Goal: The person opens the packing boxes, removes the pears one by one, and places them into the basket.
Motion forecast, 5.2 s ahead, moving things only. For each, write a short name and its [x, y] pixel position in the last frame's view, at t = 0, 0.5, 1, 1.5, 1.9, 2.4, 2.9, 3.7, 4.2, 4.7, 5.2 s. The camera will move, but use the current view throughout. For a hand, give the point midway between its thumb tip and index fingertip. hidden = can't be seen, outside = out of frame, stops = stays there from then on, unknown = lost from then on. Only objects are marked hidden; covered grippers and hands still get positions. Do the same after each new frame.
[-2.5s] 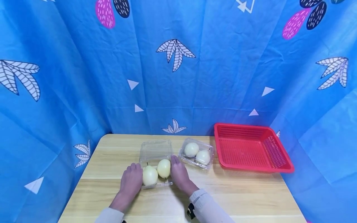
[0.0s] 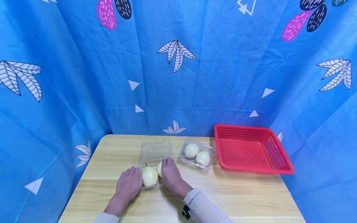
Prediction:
pale yellow pear: [161, 169] [161, 168] [163, 165] [169, 163] [176, 161] [185, 155] [194, 146] [215, 134] [223, 132] [226, 135] [226, 138]
right hand: [162, 171] [160, 171] [160, 167] [167, 165] [173, 163] [182, 157] [193, 147] [213, 134] [222, 133] [225, 136] [224, 140]

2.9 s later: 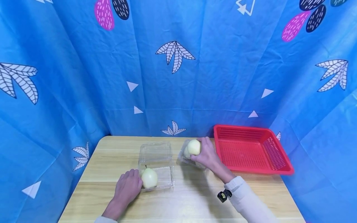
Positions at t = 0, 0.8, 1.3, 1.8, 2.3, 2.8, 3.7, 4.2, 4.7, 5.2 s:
pale yellow pear: [194, 147] [214, 135] [222, 134] [225, 136] [225, 139] [223, 141] stops
right hand: [192, 149] [213, 135] [221, 134] [224, 137] [223, 141] [222, 144] [226, 147] [223, 138] [207, 147] [184, 161]

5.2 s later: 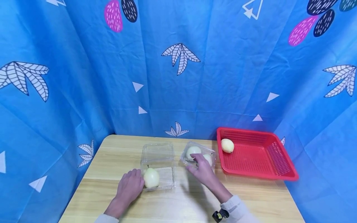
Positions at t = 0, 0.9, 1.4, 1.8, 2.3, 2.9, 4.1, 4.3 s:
pale yellow pear with stem: [151, 178] [151, 178] [151, 177] [150, 177] [150, 177] [151, 176] [166, 163] [170, 161]
right hand: [186, 162] [156, 173] [150, 175] [147, 176] [147, 178] [148, 177] [163, 163] [167, 161]

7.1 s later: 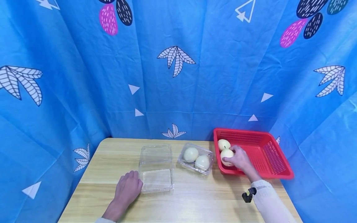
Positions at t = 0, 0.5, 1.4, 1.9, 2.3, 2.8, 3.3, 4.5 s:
pale yellow pear with stem: [227, 157] [227, 160] [226, 161] [227, 162] [230, 163] stops
right hand: [225, 155] [224, 159] [224, 161] [225, 161] [226, 157] [221, 152] [209, 152] [172, 179]

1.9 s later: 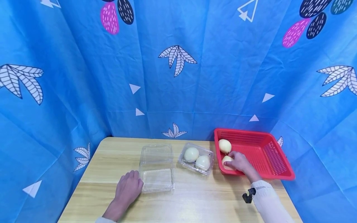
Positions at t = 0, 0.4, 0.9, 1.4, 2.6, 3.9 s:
open clear plastic clamshell box: [157, 168] [157, 168] [157, 168] [157, 168] [156, 169] [142, 163]
left hand: [135, 182] [135, 182] [135, 182] [135, 183] [135, 183] [119, 176]
right hand: [225, 161] [227, 157] [221, 152] [210, 152] [173, 179] [155, 173]

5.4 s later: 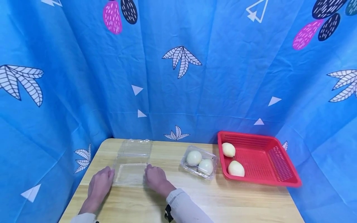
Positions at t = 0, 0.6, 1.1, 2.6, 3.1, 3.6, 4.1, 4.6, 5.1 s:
closed clear plastic box with two pears: [200, 162] [200, 162] [200, 162] [200, 162] [200, 162] [200, 162] [194, 164] [190, 169] [187, 174]
left hand: [108, 174] [111, 172] [127, 170] [176, 162] [179, 159] [178, 161] [175, 160] [169, 167] [165, 174]
right hand: [145, 172] [158, 173] [176, 174] [215, 180] [214, 176] [213, 168] [209, 168] [204, 168] [201, 174]

